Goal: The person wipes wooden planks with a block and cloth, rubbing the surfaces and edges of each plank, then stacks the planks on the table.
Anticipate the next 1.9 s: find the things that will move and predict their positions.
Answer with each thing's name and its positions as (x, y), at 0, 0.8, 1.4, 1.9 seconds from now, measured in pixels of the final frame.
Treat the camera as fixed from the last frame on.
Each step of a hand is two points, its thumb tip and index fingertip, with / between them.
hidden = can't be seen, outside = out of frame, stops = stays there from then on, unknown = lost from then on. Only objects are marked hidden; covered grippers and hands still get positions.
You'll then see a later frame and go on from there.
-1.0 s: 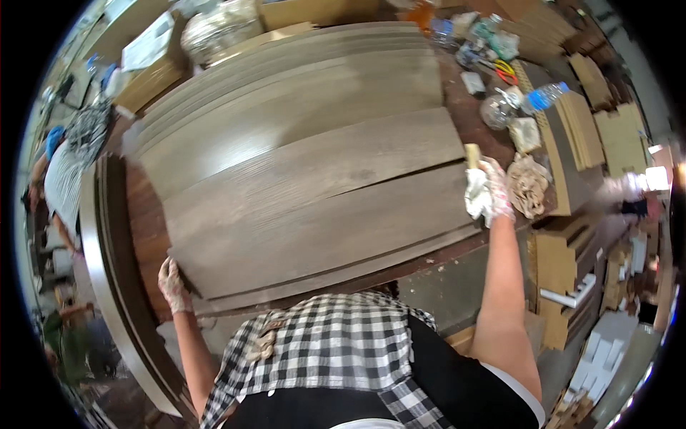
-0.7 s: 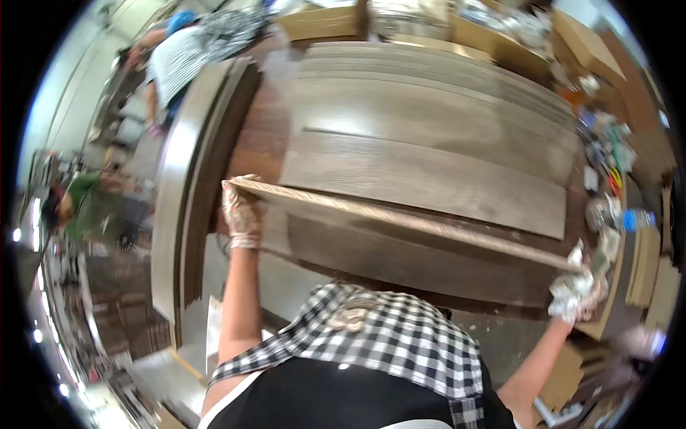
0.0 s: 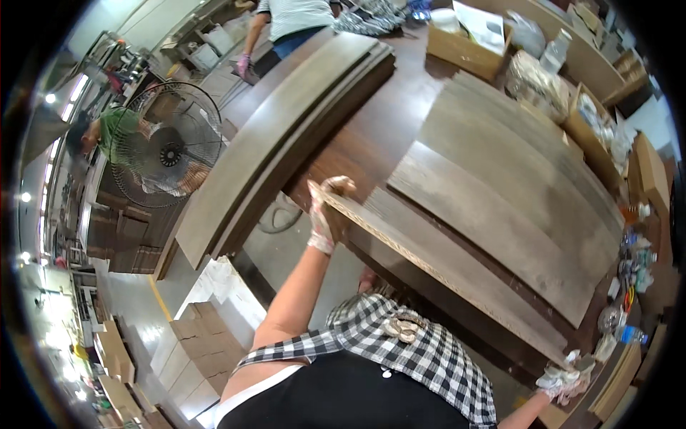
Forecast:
gray-brown wooden plank: (429, 279) (297, 208) (265, 155) (260, 123)
white wiping cloth: (556, 380) (489, 132) (400, 130) (458, 279)
yellow sanding block: (584, 365) (486, 87) (382, 82) (452, 240)
left hand: (306, 182)/(340, 185) (175, 254)/(168, 247) (191, 259)/(193, 256) (250, 206)/(243, 182)
right hand: (577, 368)/(575, 358) (491, 90)/(483, 97) (393, 82)/(386, 75) (459, 245)/(464, 229)

